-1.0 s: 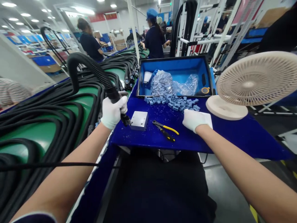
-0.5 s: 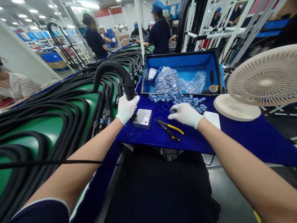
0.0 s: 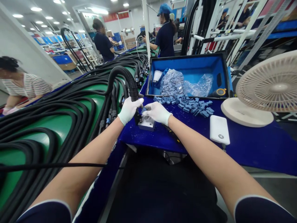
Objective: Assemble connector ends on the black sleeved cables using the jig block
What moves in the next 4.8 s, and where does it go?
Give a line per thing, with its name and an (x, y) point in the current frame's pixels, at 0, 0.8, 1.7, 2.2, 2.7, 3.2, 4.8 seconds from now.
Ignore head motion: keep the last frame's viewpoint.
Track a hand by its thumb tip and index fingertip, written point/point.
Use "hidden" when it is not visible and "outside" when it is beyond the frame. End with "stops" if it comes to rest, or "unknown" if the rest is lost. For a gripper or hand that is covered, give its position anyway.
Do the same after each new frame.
black sleeved cable with connector: (122, 70) (100, 110) (102, 109) hidden hidden hidden hidden
black sleeved cable with connector: hidden hidden (62, 101) (101, 125) (105, 119) (107, 118) (113, 111)
yellow and black cutting pliers: (174, 134) (174, 134) (174, 134) (170, 127) (152, 128) (154, 128) (155, 126)
small blue plastic clip: (143, 111) (93, 146) hidden hidden hidden hidden hidden
left hand: (143, 100)/(143, 98) (98, 128)/(98, 129) (91, 130)/(77, 116) (135, 132)/(136, 127) (143, 124)/(144, 119) (146, 124)/(147, 121) (156, 117)/(155, 111)
right hand: (144, 114)/(144, 115) (144, 117)/(144, 117) (116, 165)/(109, 151) (171, 139)/(175, 136) (160, 141)/(153, 141) (163, 142)/(151, 138) (162, 135)/(160, 134)

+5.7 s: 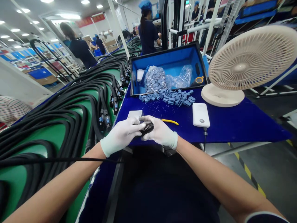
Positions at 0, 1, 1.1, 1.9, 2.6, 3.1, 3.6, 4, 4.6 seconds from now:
black sleeved cable with connector: (95, 124) (76, 78) (72, 69) (87, 72) (81, 72) (78, 143) (78, 143) hidden hidden
black sleeved cable with connector: hidden hidden hidden hidden hidden hidden (1, 153) (54, 126) (82, 128)
yellow and black cutting pliers: (168, 122) (168, 122) (168, 122) (168, 122) (168, 122) (168, 122) (168, 122) (168, 122) (156, 122)
small blue plastic clip: hidden hidden (176, 107) (139, 111) (119, 116) (76, 185) (76, 185) hidden hidden
left hand: (141, 132)/(148, 128) (112, 105)/(112, 103) (114, 101)/(114, 99) (122, 101)/(121, 101) (106, 101)/(109, 100) (70, 185)/(71, 181) (3, 165)/(10, 164) (80, 144)/(73, 134) (126, 129)/(128, 123)
right hand: (144, 139)/(139, 120) (176, 109)/(178, 107) (176, 110)/(178, 107) (138, 115)/(140, 116) (123, 120)/(129, 120) (129, 121)/(130, 121) (102, 159)/(97, 150) (116, 163)/(117, 156) (161, 128)/(162, 127)

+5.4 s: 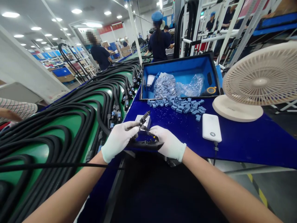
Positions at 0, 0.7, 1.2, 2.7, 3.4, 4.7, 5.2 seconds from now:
black sleeved cable with connector: (100, 121) (104, 120) (102, 117) (102, 94) (109, 76) (84, 134) (88, 140)
yellow and black cutting pliers: (152, 134) (152, 133) (173, 133) stops
small blue plastic clip: hidden hidden hidden hidden (173, 108) (68, 171) (75, 182)
left hand: (139, 127)/(141, 124) (145, 120)/(146, 117) (147, 119)/(147, 111) (127, 114)/(126, 114) (135, 104)/(133, 106) (82, 148)/(84, 147) unknown
right hand: (153, 142)/(148, 140) (153, 137)/(152, 136) (160, 141)/(160, 125) (176, 113)/(178, 112) (175, 113)/(172, 110) (136, 124)/(137, 123) (128, 131)/(127, 129)

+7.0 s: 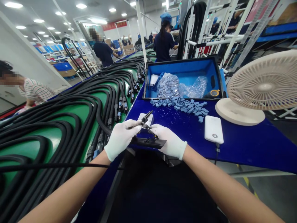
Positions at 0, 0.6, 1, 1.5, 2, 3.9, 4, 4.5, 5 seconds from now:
black sleeved cable with connector: (99, 121) (105, 117) (104, 116) (105, 115) (107, 115) (115, 78) (116, 76) stops
yellow and black cutting pliers: (152, 132) (153, 131) (156, 130) (154, 129) (177, 135) stops
small blue plastic clip: hidden hidden hidden hidden hidden hidden (187, 115) (181, 118) (150, 115)
left hand: (142, 127)/(143, 123) (145, 129)/(146, 126) (149, 116)/(154, 115) (153, 116)/(153, 114) (156, 129)/(160, 123) (137, 102)/(136, 101) stops
right hand: (150, 140)/(144, 139) (160, 138)/(155, 139) (159, 135)/(157, 129) (159, 133)/(159, 132) (160, 136)/(159, 127) (189, 120)/(190, 118) (185, 120)/(186, 115) (179, 121)/(184, 118) (151, 117)/(149, 115)

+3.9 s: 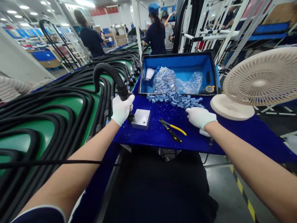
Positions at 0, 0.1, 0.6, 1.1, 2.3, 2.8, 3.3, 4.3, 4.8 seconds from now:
black sleeved cable with connector: (109, 68) (110, 66) (113, 67) (112, 66) (86, 77) (84, 123) (84, 123) hidden hidden
black sleeved cable with connector: hidden hidden hidden hidden hidden hidden (37, 107) (90, 117) (92, 114)
yellow and black cutting pliers: (172, 129) (172, 129) (172, 129) (172, 129) (172, 129) (172, 129) (172, 129) (159, 136) (160, 124)
small blue plastic clip: hidden (184, 110) (178, 114) (147, 110) (103, 126) (82, 163) hidden hidden hidden
left hand: (134, 96)/(133, 95) (135, 96)/(133, 96) (135, 96)/(134, 96) (135, 96)/(134, 96) (98, 106)/(100, 106) (70, 183)/(67, 173) unknown
right hand: (186, 115)/(186, 113) (183, 115)/(183, 111) (177, 117)/(181, 114) (149, 112)/(147, 110) (133, 115)/(136, 115) (133, 118)/(134, 118) (95, 160)/(94, 158) (166, 136)/(165, 136) (167, 133)/(160, 128)

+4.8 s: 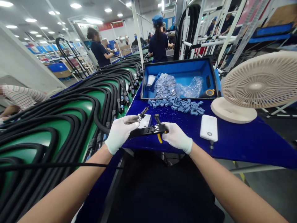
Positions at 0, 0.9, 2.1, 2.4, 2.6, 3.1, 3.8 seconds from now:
black sleeved cable with connector: (97, 119) (101, 114) (106, 115) (107, 113) (109, 114) (110, 122) (113, 122)
yellow and black cutting pliers: (160, 128) (154, 126) (154, 127) hidden hidden hidden (170, 128)
left hand: (140, 123)/(139, 118) (144, 114)/(147, 113) (153, 114)/(154, 111) (154, 113)/(155, 111) (154, 124)/(160, 120) (154, 131)/(159, 126) (128, 121)/(132, 123)
right hand: (165, 136)/(159, 132) (156, 132)/(151, 133) (156, 130)/(156, 132) (160, 131)/(161, 119) (160, 129)/(160, 119) (158, 138)/(155, 122) (153, 135)/(153, 128)

